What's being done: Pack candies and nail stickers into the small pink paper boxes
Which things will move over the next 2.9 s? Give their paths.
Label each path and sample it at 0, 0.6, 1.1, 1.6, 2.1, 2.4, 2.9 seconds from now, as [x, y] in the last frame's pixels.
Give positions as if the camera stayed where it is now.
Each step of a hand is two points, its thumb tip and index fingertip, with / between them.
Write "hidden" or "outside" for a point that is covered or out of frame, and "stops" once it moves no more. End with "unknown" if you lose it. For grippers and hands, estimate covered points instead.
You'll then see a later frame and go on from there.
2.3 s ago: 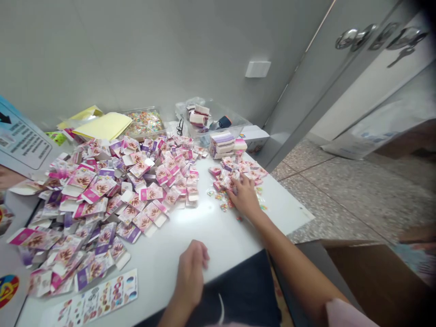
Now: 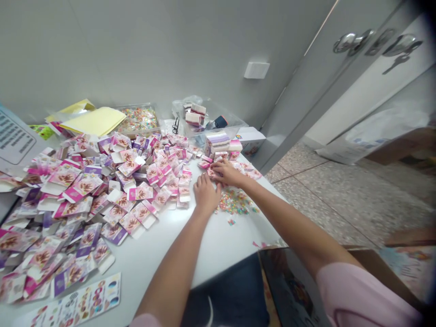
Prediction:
pile of colorful wrapped candies: [234, 201] [242, 199] [243, 196] [243, 197] [247, 200] [239, 200] [236, 206]
left hand: [218, 184]/[208, 173] [234, 195]/[224, 182] [234, 205]/[223, 192] [246, 201]/[237, 191] [256, 208]/[244, 197] [234, 214]/[222, 195] [230, 215]/[220, 195]
right hand: [212, 179]/[210, 174] [220, 174]/[219, 167] [233, 187]/[230, 181] [230, 177]/[229, 179] [227, 167]/[224, 162] [260, 181]/[256, 179] [242, 205]/[241, 196]

